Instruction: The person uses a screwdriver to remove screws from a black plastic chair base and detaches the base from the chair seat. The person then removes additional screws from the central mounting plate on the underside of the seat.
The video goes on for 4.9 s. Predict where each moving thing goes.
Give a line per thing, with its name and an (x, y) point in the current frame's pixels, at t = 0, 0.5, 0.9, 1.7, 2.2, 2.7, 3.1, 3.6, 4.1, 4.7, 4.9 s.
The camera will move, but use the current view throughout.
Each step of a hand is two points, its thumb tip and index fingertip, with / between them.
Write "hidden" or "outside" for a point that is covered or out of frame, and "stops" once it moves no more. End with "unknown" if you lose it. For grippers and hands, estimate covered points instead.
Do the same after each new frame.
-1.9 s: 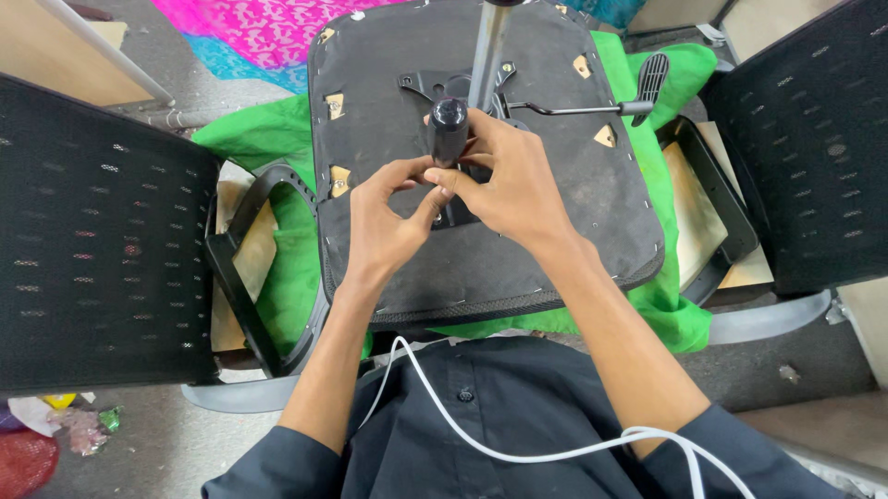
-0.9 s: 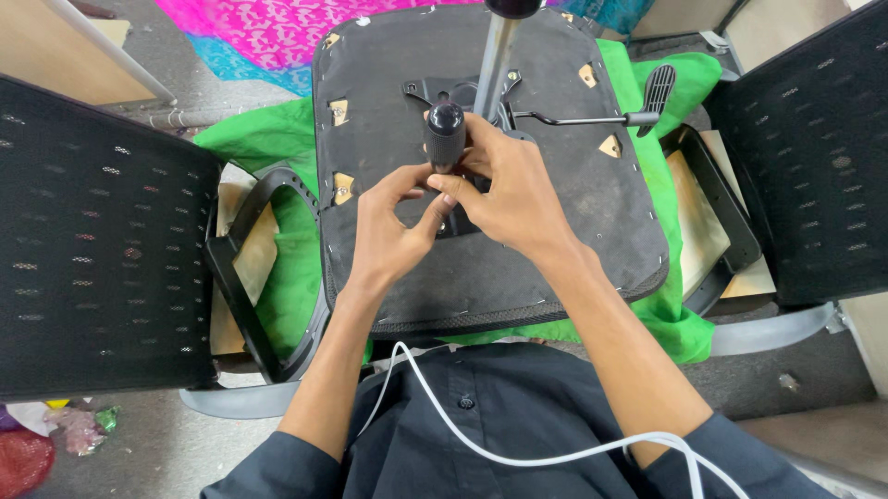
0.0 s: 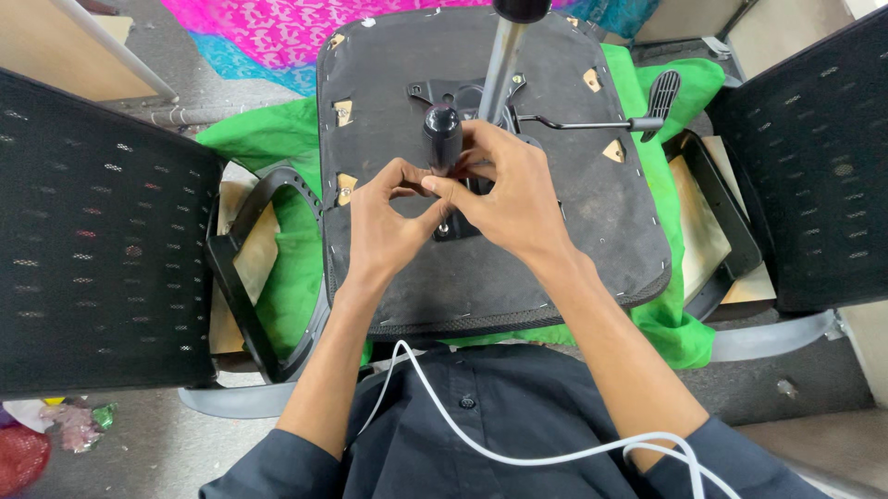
black-handled screwdriver: (443, 148) (451, 150) (453, 147) (457, 146) (454, 162) (462, 157) (457, 160) (438, 156) (443, 156) (432, 157) (429, 150)
left hand: (450, 195)/(425, 186) (455, 198)/(438, 176) (454, 198)/(437, 165) (453, 195)/(444, 168) (465, 203)/(438, 176) (457, 192)/(446, 166) (466, 202)/(439, 180) (456, 197)/(430, 175) (456, 202)/(434, 181) (450, 205)/(426, 190) (442, 200)/(428, 172)
right hand: (431, 182)/(443, 140) (437, 182)/(444, 128) (436, 175)/(447, 124) (437, 171)/(445, 97) (460, 114)/(448, 150) (469, 94)/(450, 135) (453, 104)/(444, 147) (440, 102)/(419, 145) (439, 102)/(428, 149) (424, 109)/(413, 159) (436, 102)/(416, 144)

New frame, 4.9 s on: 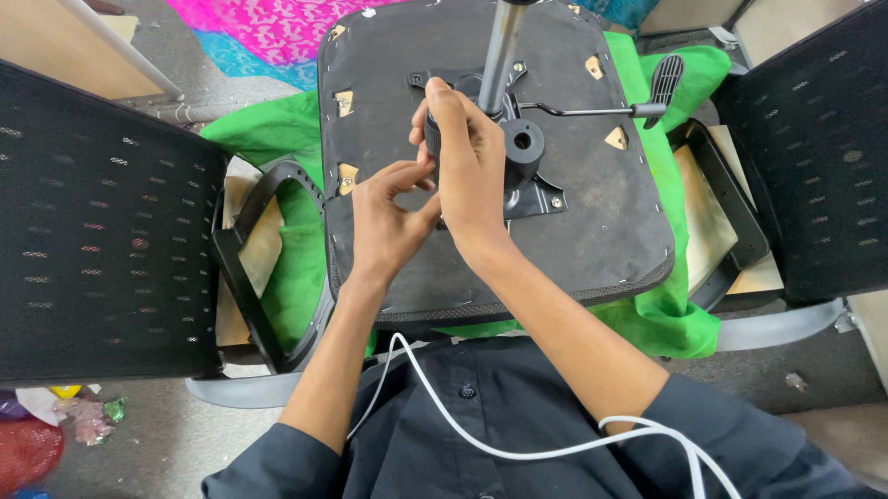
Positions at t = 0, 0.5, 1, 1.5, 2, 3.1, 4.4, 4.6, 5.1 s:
black-handled screwdriver: (434, 141) (440, 141) (443, 144) (441, 144) (441, 139) (442, 144) (446, 154) (446, 148) (452, 146)
right hand: (442, 92)/(421, 135) (444, 88)/(423, 134) (439, 86)/(421, 134) (435, 99)/(423, 145) (452, 86)/(428, 132) (456, 90)/(427, 135) (445, 117)/(426, 144) (458, 109)/(433, 126) (464, 102)/(438, 139)

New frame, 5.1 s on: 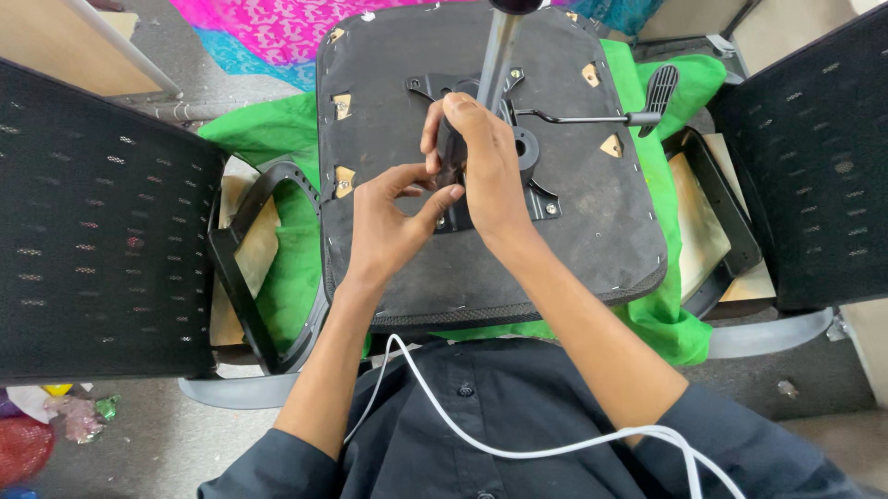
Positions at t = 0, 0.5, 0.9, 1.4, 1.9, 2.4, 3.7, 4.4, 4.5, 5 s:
black-handled screwdriver: (450, 147) (456, 157) (449, 154) (450, 152) (448, 161) (440, 135) (451, 136) (477, 130) (471, 132) (472, 135)
left hand: (459, 192)/(437, 172) (466, 203)/(448, 190) (462, 201)/(440, 186) (463, 198)/(440, 178) (467, 204)/(450, 187) (451, 190)/(430, 180) (451, 187)/(438, 157) (402, 209)/(411, 193) (404, 207)/(411, 193) (442, 225)/(437, 207)
right hand: (461, 103)/(436, 139) (456, 117)/(439, 163) (462, 110)/(434, 153) (467, 105)/(436, 148) (448, 115)/(429, 164) (424, 133)/(432, 108) (433, 161)/(436, 82) (453, 158)/(459, 97) (444, 166)/(454, 111) (443, 168)/(451, 108)

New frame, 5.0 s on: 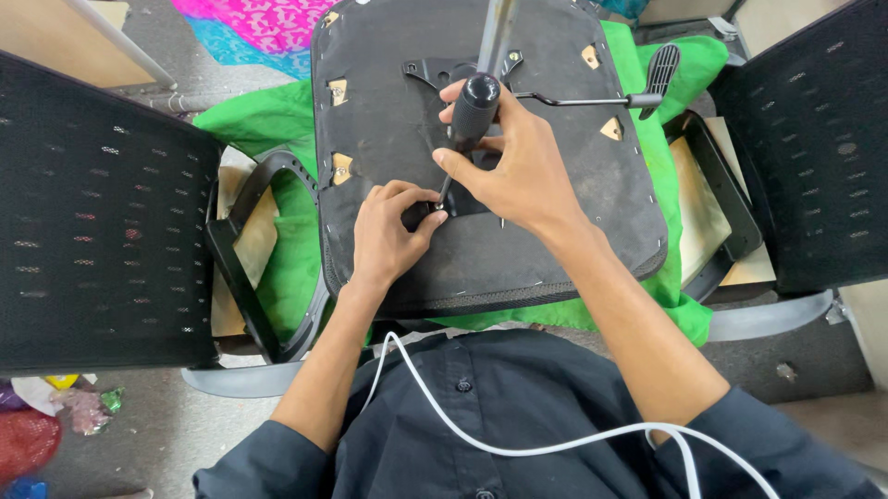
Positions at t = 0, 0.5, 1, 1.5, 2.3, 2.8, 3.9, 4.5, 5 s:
black-handled screwdriver: (470, 122) (470, 127) (469, 123) (461, 121) (470, 120) (470, 124) (447, 123) (463, 121) (467, 125)

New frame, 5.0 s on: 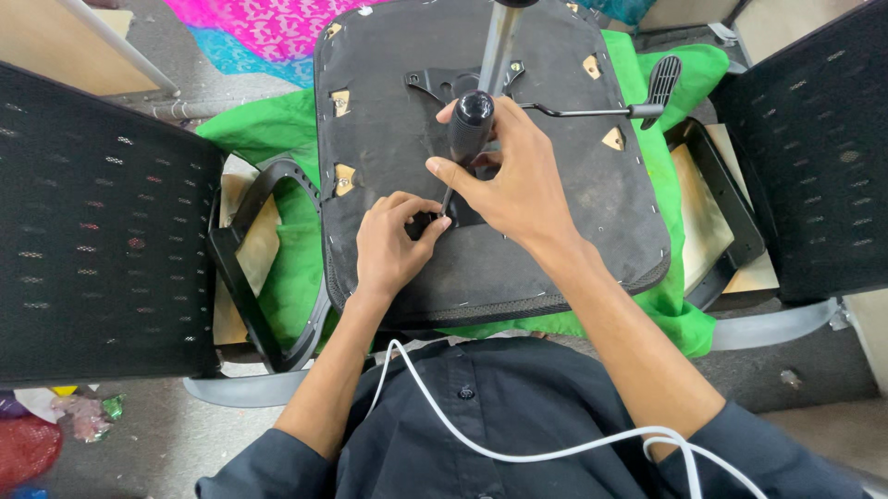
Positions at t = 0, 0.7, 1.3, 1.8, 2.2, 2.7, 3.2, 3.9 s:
right hand: (434, 167)/(449, 119) (437, 168)/(447, 118) (433, 167)/(445, 120) (455, 169)/(448, 98) (441, 174)/(455, 122) (435, 170)/(447, 121) (444, 168)/(445, 110) (437, 168)/(442, 108)

